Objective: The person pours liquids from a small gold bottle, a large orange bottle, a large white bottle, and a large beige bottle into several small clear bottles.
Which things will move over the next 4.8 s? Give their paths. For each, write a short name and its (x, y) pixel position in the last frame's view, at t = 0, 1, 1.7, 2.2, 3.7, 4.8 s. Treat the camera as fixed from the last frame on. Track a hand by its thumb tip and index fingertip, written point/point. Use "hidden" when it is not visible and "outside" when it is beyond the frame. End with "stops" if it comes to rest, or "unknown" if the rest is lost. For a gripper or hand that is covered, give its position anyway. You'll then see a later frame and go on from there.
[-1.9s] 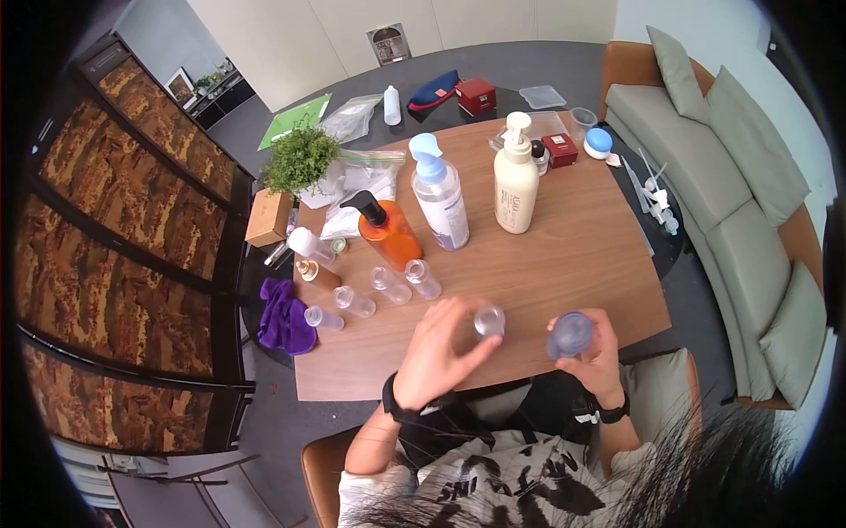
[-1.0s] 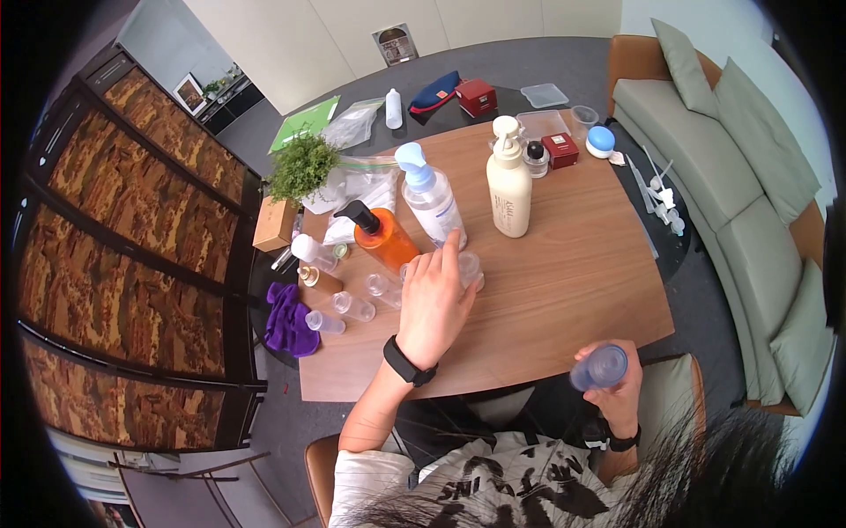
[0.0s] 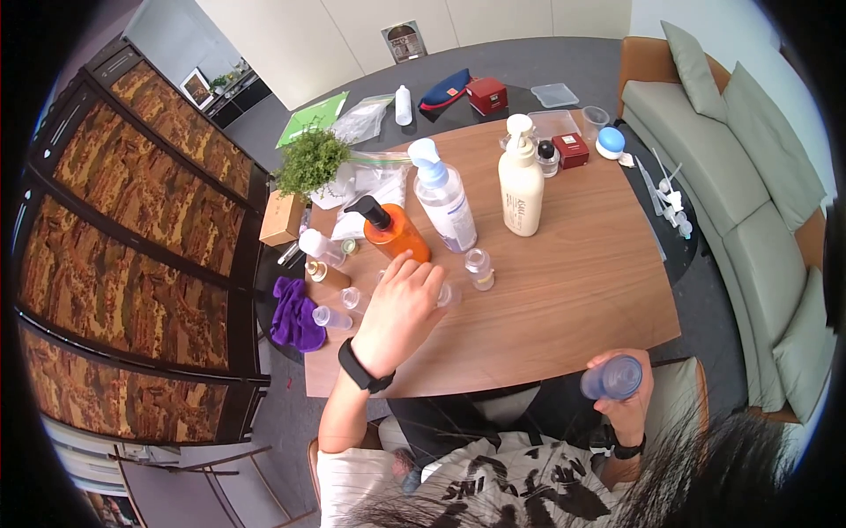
translucent blue-purple bottle: (613, 379) (554, 360) (542, 359) (535, 369) (582, 384) (558, 373)
small clear bottle: (447, 294) (485, 372) (481, 374) (477, 378) (443, 275) (443, 275)
small clear pinkish bottle: (395, 287) (395, 287) (395, 287) (395, 287) (395, 287) (483, 368)
left hand: (440, 308)/(440, 277) (496, 390)/(487, 354) (487, 393)/(480, 357) (483, 396)/(480, 360) (401, 297)/(385, 255) (495, 382)/(488, 350)
right hand: (590, 410)/(615, 355) (554, 382)/(558, 340) (568, 374)/(538, 343) (542, 389)/(537, 348) (563, 406)/(582, 364) (551, 396)/(565, 352)

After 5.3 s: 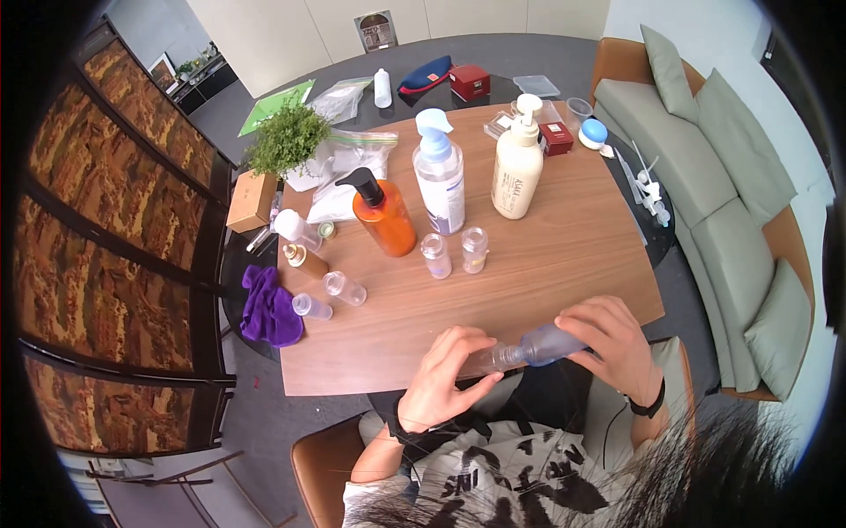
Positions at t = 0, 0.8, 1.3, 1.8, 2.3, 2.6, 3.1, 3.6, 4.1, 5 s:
translucent blue-purple bottle: (555, 341) (551, 340) (534, 352) (569, 362) (574, 360) (571, 363) (564, 368) (549, 352) (549, 346) (537, 356)
small clear pinkish bottle: (489, 359) (484, 360) (444, 342) (400, 264) stops
small clear bottle: (345, 289) (345, 289) (345, 289) (345, 289) (345, 289) (351, 288) (447, 350) (481, 368) stops
left hand: (497, 375)/(490, 344) (490, 377)/(484, 343) (455, 358)/(443, 323) (403, 273)/(394, 231) (350, 284)/(332, 246) (344, 295)/(336, 271) (463, 367)/(454, 336) (502, 385)/(488, 350) stops
right hand: (572, 361)/(562, 322) (570, 358)/(550, 323) (525, 379)/(531, 333) (558, 386)/(570, 344) (560, 386)/(572, 342) (558, 389)/(570, 345) (554, 392)/(565, 349) (553, 371)/(553, 332) (572, 355)/(551, 331) (539, 376)/(538, 335)

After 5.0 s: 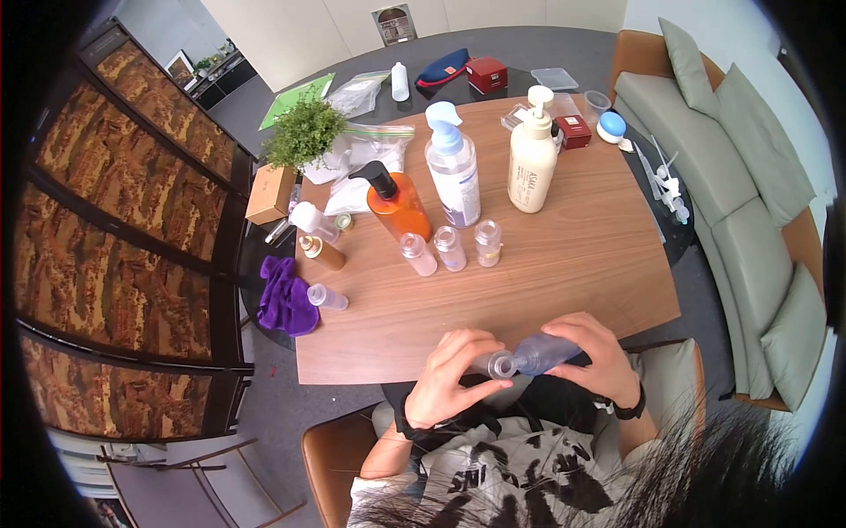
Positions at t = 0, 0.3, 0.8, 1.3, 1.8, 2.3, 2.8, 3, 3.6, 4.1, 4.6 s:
translucent blue-purple bottle: (547, 352) (543, 357) (581, 365) (588, 367) (585, 367) (556, 357) (556, 346) (560, 343) (558, 345) (541, 363) (572, 364)
small clear bottle: (489, 364) (433, 345) (382, 262) stops
small frosted lavender bottle: (328, 297) (328, 297) (328, 297) (328, 297) (340, 300) (483, 357) (492, 361) (495, 360) (494, 363) (493, 369) (355, 286)
left hand: (507, 385)/(499, 348) (452, 355)/(436, 322) (384, 272)/(365, 237) (316, 295)/(278, 274) (354, 306)/(332, 293) (499, 375)/(485, 340) (505, 380)/(496, 343) (506, 380)/(499, 343) (504, 382)/(497, 346) (502, 388)/(494, 352) (360, 293)/(344, 274)
right hand: (549, 372)/(549, 331) (533, 386)/(542, 344) (566, 395)/(578, 346) (570, 401)/(582, 347) (567, 399)/(580, 345) (551, 381)/(561, 337) (566, 365)/(560, 329) (579, 361)/(564, 330) (582, 352)/(559, 334) (534, 387)/(543, 342) (556, 392)/(573, 343)

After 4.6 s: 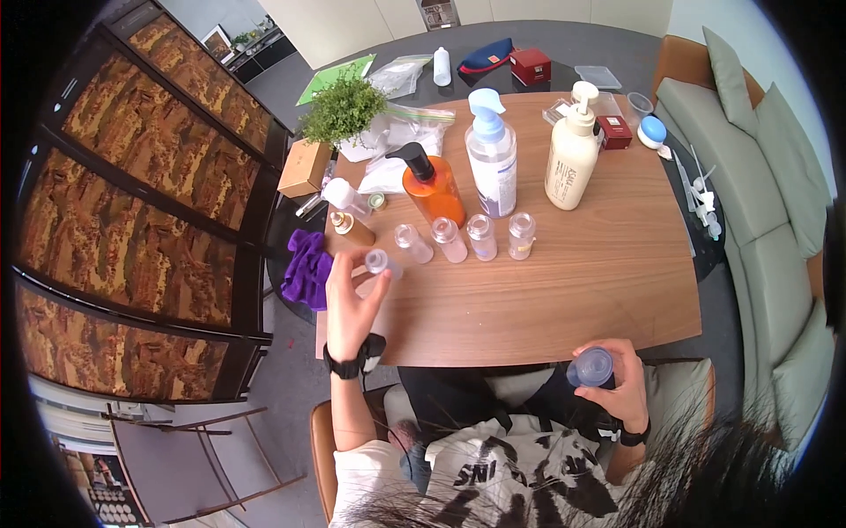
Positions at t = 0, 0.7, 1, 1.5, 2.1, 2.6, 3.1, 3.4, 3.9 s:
translucent blue-purple bottle: (591, 368) (558, 351) (522, 344) (527, 342) (531, 342) (530, 343) (529, 344) (529, 344) (524, 355)
small frosted lavender bottle: (383, 265) (412, 323) (460, 335) (472, 332) (485, 329) (491, 328) (505, 333) (513, 333) (455, 333)
left hand: (387, 273)/(373, 253) (421, 333)/(392, 300) (451, 352)/(460, 316) (457, 354)/(486, 318) (455, 351)/(499, 316) (449, 356)/(501, 322) (452, 362)/(508, 328) (460, 365)/(512, 327) (443, 344)/(449, 303)
right hand: (571, 395)/(594, 347) (546, 379)/(565, 330) (514, 370)/(527, 323) (518, 365)/(532, 322) (523, 365)/(538, 322) (524, 364)/(537, 324) (522, 366)/(537, 325) (522, 366)/(537, 325) (515, 384)/(528, 335)

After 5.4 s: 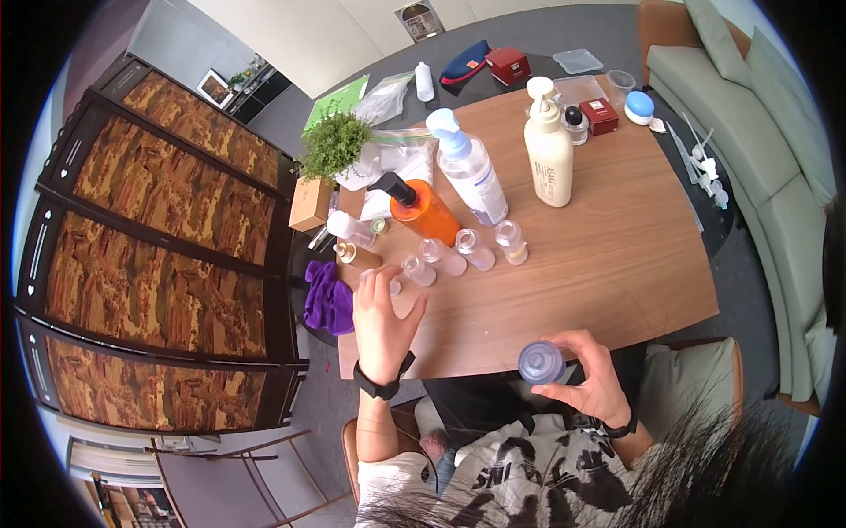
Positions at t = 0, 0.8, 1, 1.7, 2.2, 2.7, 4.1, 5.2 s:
translucent blue-purple bottle: (542, 363) (550, 361) (553, 360) (551, 363) (522, 360) (526, 362) (527, 364) (526, 357)
small clear bottle: (418, 269) (407, 250) (407, 248) (385, 263) (439, 356) (469, 360) (465, 364) (438, 340)
left hand: (421, 296)/(401, 273) (414, 262)/(386, 224) (416, 260)/(391, 225) (400, 269)/(371, 236) (447, 371)/(431, 341) (446, 372)/(461, 348) (444, 391)/(478, 358) (449, 352)/(434, 310)
right hand: (531, 396)/(550, 342) (536, 393)/(554, 339) (538, 394)/(558, 337) (537, 395)/(555, 342) (515, 388)/(523, 340) stops

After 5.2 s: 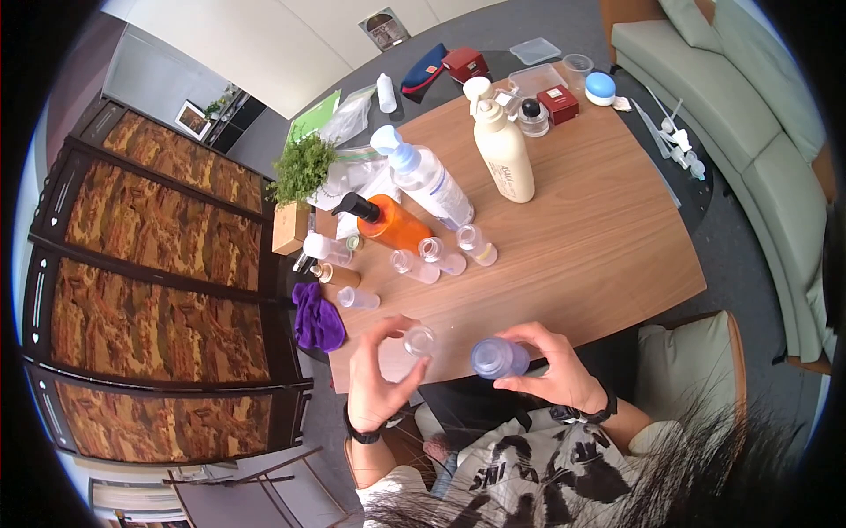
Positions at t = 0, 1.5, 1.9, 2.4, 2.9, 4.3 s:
translucent blue-purple bottle: (500, 358) (537, 365) (530, 365) (518, 364) (516, 365) hidden
small clear pinkish bottle: (415, 267) (415, 267) (392, 339) (447, 371) (439, 370) (439, 375)
small clear bottle: (407, 350) hidden (384, 288) stops
left hand: (424, 359)/(402, 321) (413, 272)/(391, 257) (400, 364)/(360, 331) (459, 387)/(453, 352) (443, 385)/(455, 354) (430, 396)/(458, 358)
right hand: (497, 385)/(500, 338) (524, 397)/(538, 344) (523, 393)/(530, 341) (516, 387)/(522, 342) (513, 388)/(520, 344) unknown

